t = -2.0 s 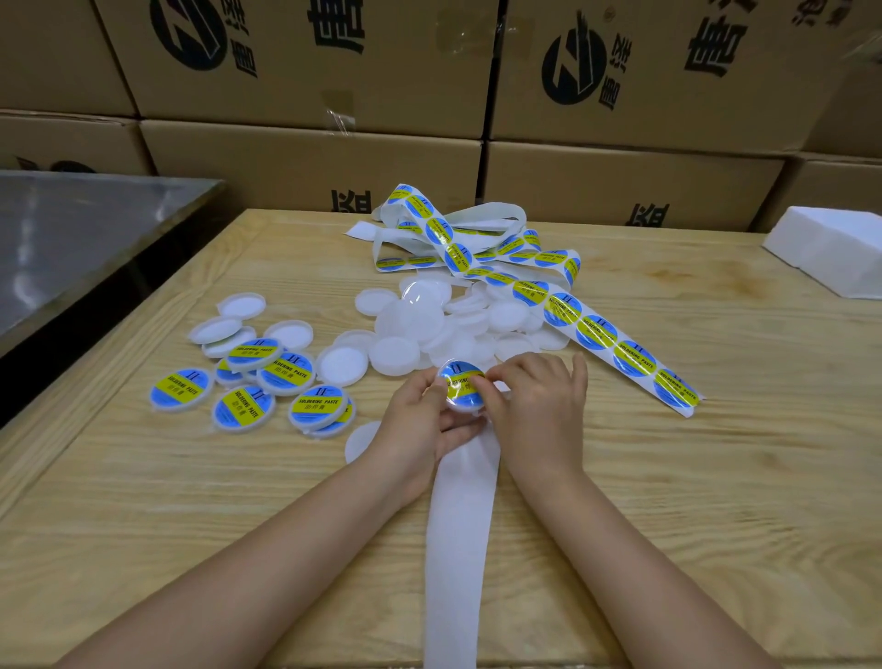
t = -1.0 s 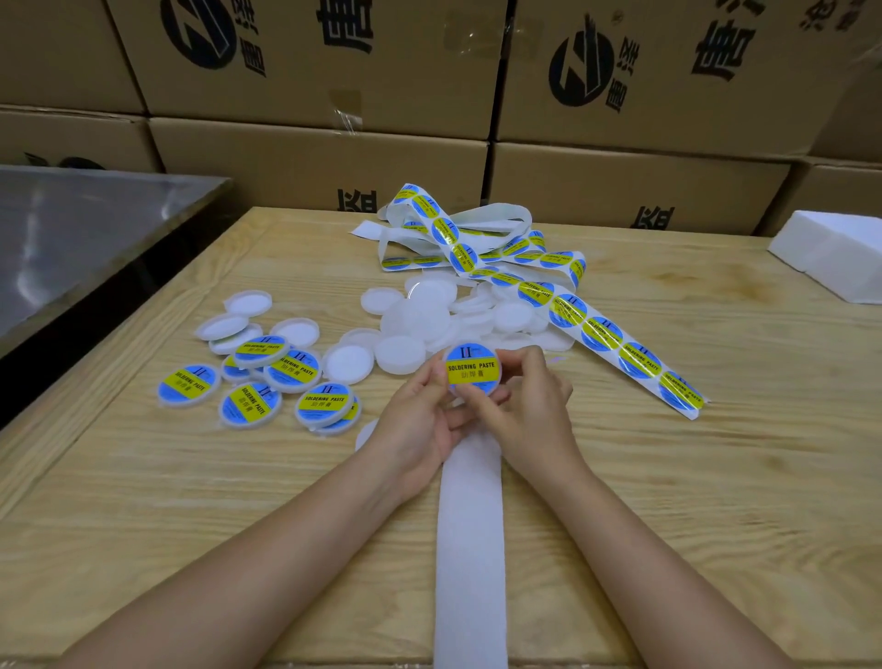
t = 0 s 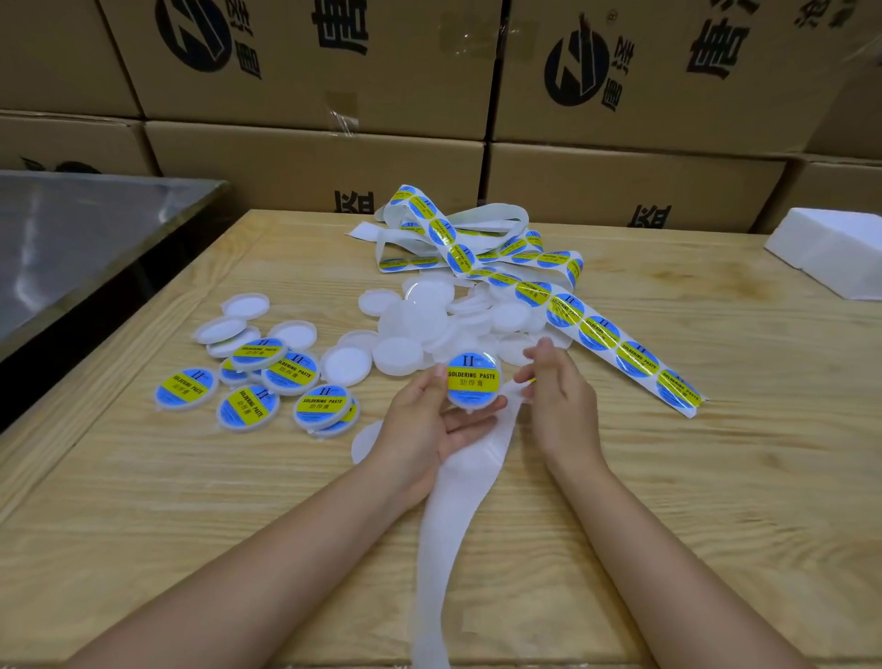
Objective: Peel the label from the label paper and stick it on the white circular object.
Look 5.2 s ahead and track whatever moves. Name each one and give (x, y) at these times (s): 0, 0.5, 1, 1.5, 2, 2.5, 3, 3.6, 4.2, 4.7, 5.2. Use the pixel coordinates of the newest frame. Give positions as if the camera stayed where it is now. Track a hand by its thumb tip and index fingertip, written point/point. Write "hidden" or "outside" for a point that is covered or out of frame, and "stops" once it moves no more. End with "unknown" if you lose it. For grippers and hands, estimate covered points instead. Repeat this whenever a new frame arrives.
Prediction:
white lid with blue-yellow label: (473, 379) (361, 332) (306, 360) (315, 363) stops
white backing paper strip: (444, 531) (458, 519) (525, 517) (547, 530) (579, 529) (607, 511) (581, 517) (531, 521) (525, 519) (481, 556) (481, 556)
round blue-yellow label: hidden (528, 370) (495, 386) (492, 414) (495, 421) hidden hidden hidden (509, 330) (487, 336) (467, 346)
left hand: (446, 365)/(476, 371) (336, 307)/(355, 285) (270, 336)/(274, 309) (498, 417)/(489, 398) (488, 435)/(473, 431) (462, 412)/(470, 401) (426, 367)/(441, 365) (444, 346)/(445, 355) (519, 439)/(494, 388) (465, 344)/(471, 342) (455, 354)/(451, 352)
right hand: (539, 339)/(518, 365) (501, 392)/(534, 354) (481, 433)/(520, 357) (488, 477)/(525, 348) (499, 475)/(520, 362) (511, 470)/(507, 381) (514, 472)/(488, 416) (461, 386)/(472, 386) (523, 340)/(521, 349) (505, 352)/(498, 353) (485, 355)/(508, 332)

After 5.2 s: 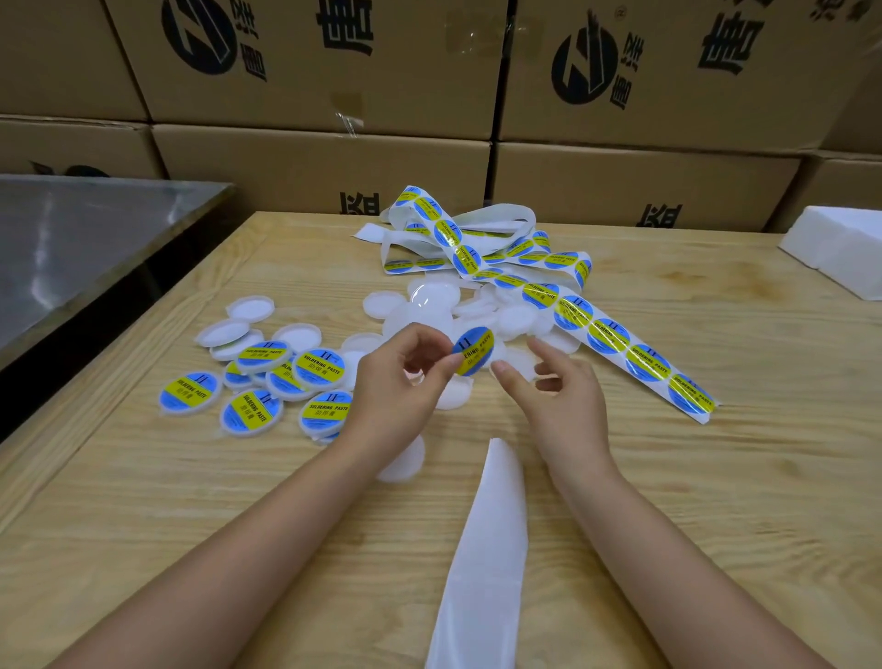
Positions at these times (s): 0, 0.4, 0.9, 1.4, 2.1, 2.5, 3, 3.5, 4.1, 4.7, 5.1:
round blue-yellow label: (473, 350) (482, 346) (492, 331) (473, 317) (491, 339) (485, 362) (476, 370) (478, 371) (468, 373) (478, 376) (495, 376)
white round plastic lid: (401, 458) (401, 458) (396, 453) (434, 440) (472, 389) (471, 373) (475, 373) (477, 373) (467, 376) (478, 377) (495, 377)
left hand: (460, 358)/(457, 357) (442, 350)/(467, 327) (430, 453)/(424, 399) (457, 392)/(428, 400) (451, 373)/(467, 374) (449, 375)/(462, 372) (455, 382)/(460, 379) (459, 379)/(461, 377) (453, 381)/(461, 375) (466, 385)/(467, 377) (474, 391)/(469, 385)
right hand: (492, 359)/(515, 336) (492, 357)/(499, 355) (506, 358)/(508, 341) (460, 395)/(479, 335) (505, 348)/(511, 343) (502, 354)/(494, 352) (491, 357)/(498, 381) (495, 358)/(494, 379) (480, 371)/(486, 382) (499, 357)/(494, 362) (468, 362)/(505, 359)

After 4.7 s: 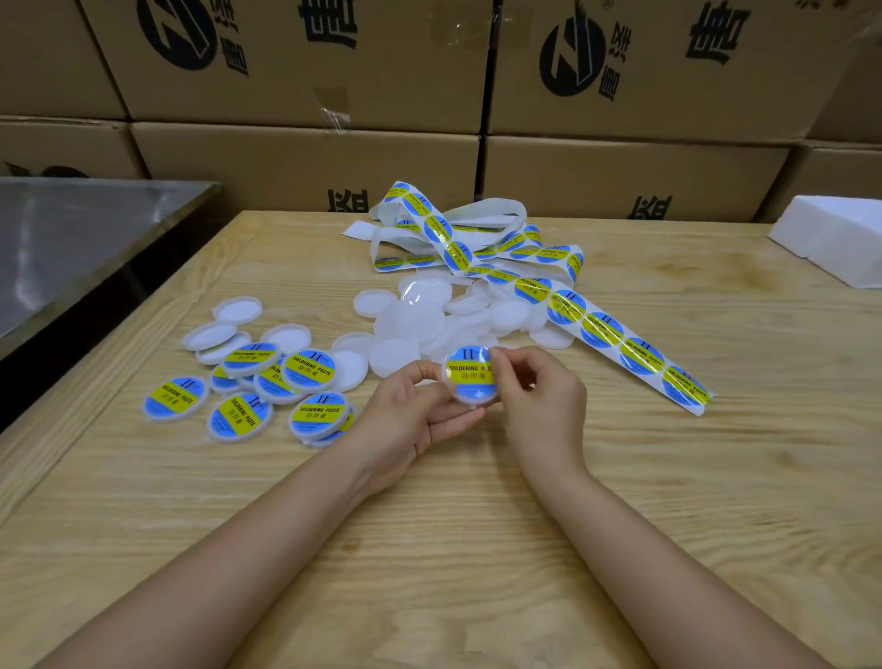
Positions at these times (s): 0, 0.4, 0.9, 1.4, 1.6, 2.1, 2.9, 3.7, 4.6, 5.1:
round blue-yellow label: (471, 374) (489, 374) (473, 378) (448, 375) (372, 335) (310, 338) (219, 341) stops
white round plastic lid: (471, 375) (489, 375) (473, 378) (448, 375) (372, 335) (311, 339) (221, 344) stops
long strip of blue-yellow labels: (502, 276) (502, 276) (502, 276) (502, 276) (502, 276) (501, 275) (534, 268) (540, 272) (529, 266) (529, 269)
round blue-yellow label: (685, 386) (685, 386) (685, 386) (685, 386) (685, 386) (668, 375) (567, 444) (524, 423) (495, 369) (512, 348)
round blue-yellow label: (641, 356) (641, 356) (641, 356) (641, 356) (641, 356) (639, 357) (554, 390) (536, 395) hidden hidden
left hand: (459, 383)/(460, 375) (468, 389)/(463, 383) (452, 379)/(464, 360) (431, 355)/(447, 358) (347, 312)/(374, 289) (215, 355)/(216, 306) (539, 431)/(529, 378) (516, 432)/(511, 408) (471, 372)/(474, 370) (448, 389)/(445, 367)
right hand: (493, 354)/(487, 359) (461, 360)/(499, 356) (491, 367)/(493, 373) (446, 415)/(493, 324) (545, 347)/(581, 303) (653, 366)/(667, 347) (551, 401)/(538, 373) (537, 388)/(520, 384) (542, 343)/(537, 357) (525, 352)/(526, 354)

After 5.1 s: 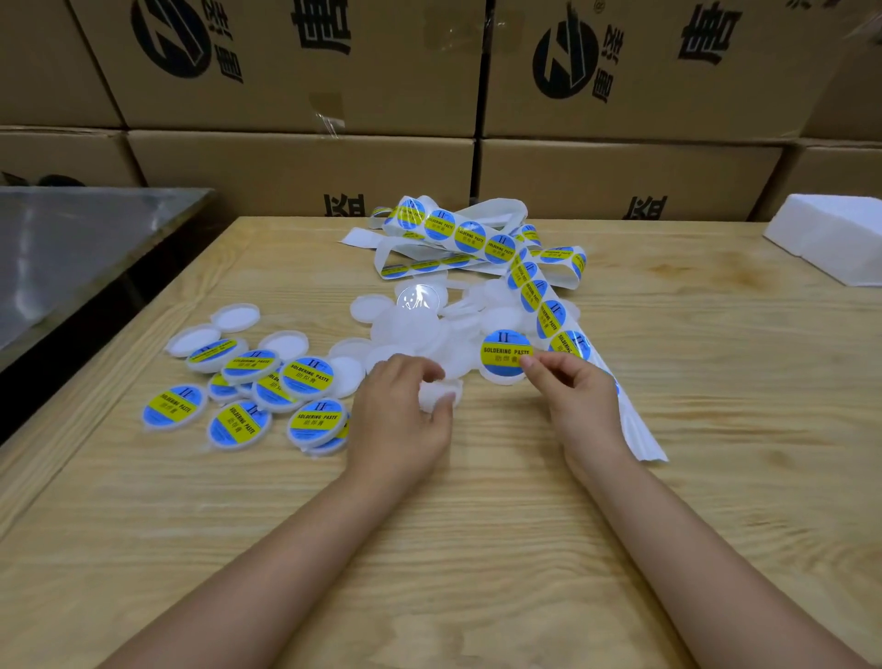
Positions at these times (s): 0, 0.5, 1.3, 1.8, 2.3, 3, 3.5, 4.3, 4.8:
round blue-yellow label: (506, 353) (459, 330) (503, 318) (472, 379) (474, 379) (467, 382) (464, 377) (490, 380) (474, 403)
white round plastic lid: (440, 395) (463, 391) (464, 364) (471, 379) (473, 380) (467, 383) (464, 379) (490, 381) (474, 405)
left hand: (444, 394)/(441, 372) (446, 397)/(450, 398) (434, 366)/(451, 363) (444, 370)/(462, 374) (448, 374)/(465, 375) (442, 381)/(454, 380) (443, 384)/(459, 385) (467, 387)/(477, 387) (471, 378)/(486, 381)
right hand: (520, 356)/(521, 359) (480, 401)/(472, 343) (510, 345)/(518, 332) (486, 362)/(487, 378) (486, 365)/(486, 381) (469, 386)/(483, 382) (468, 377)/(507, 324) (463, 371)/(504, 371) (492, 365)/(505, 392)

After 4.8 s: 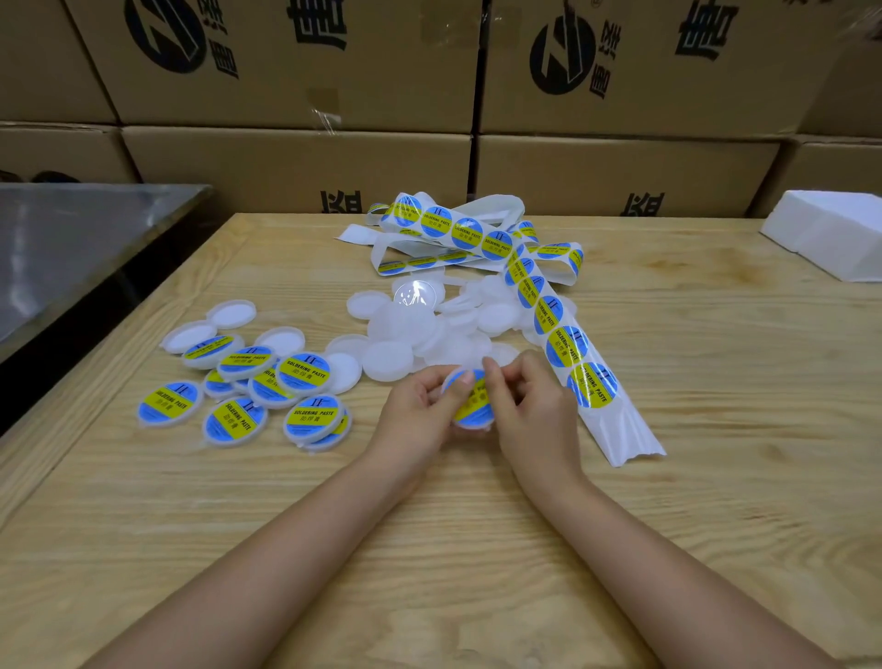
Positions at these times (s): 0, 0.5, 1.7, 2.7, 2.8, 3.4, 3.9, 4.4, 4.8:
long strip of blue-yellow labels: (520, 272) (520, 272) (520, 270) (499, 276) (502, 278) (495, 278) (501, 281) (516, 274) (502, 273)
round blue-yellow label: (471, 399) (479, 395) (269, 348) (265, 360) stops
white round plastic lid: (471, 400) (479, 397) (269, 350) (265, 363) stops
round blue-yellow label: (591, 385) (591, 385) (586, 387) (512, 431) (509, 429) (505, 424) (486, 421) (511, 393) (477, 371)
left hand: (468, 374)/(483, 377) (486, 412)/(486, 369) (235, 340)/(242, 319) (508, 427)/(499, 381) (506, 424)/(501, 380) (504, 422)/(498, 406) (502, 431)/(488, 402) (486, 409)/(486, 403) (462, 382)/(453, 375)
right hand: (489, 361)/(502, 388) (498, 355)/(510, 383) (604, 356)/(614, 340) (499, 373)/(513, 399) (502, 371)/(516, 395) (499, 383)/(503, 390) (494, 378)/(493, 395) (541, 375)/(541, 388) (500, 360)/(500, 352)

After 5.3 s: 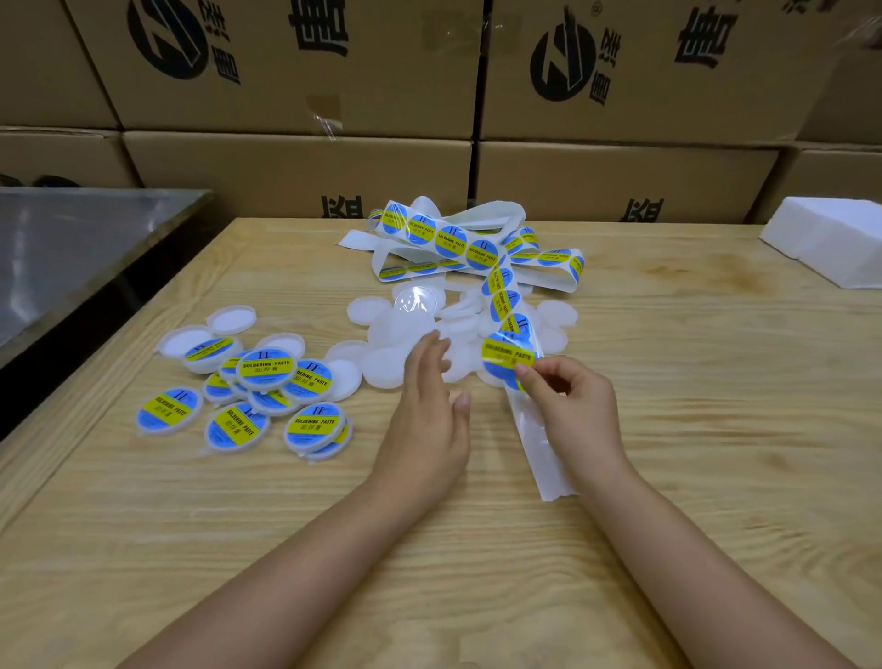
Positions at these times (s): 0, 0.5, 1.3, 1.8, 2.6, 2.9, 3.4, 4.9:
round blue-yellow label: (507, 355) (526, 331) (521, 314) (518, 313) (486, 364) (475, 388) (472, 392) (472, 380)
white round plastic lid: (456, 360) (440, 361) (480, 397) (467, 387) (468, 387) (469, 392) (471, 394) (472, 382)
left hand: (459, 389)/(452, 338) (463, 397)/(468, 374) (469, 408)/(464, 383) (448, 380)/(474, 373) (448, 393)/(473, 374) (451, 393)/(476, 375) (453, 396)/(475, 377) (452, 389)/(474, 370)
right hand: (516, 366)/(517, 378) (527, 362)/(526, 351) (496, 378)/(516, 333) (480, 381)/(505, 332) (500, 361)/(497, 378) (488, 374)/(490, 404) (485, 379)/(493, 412) (463, 387)/(480, 356)

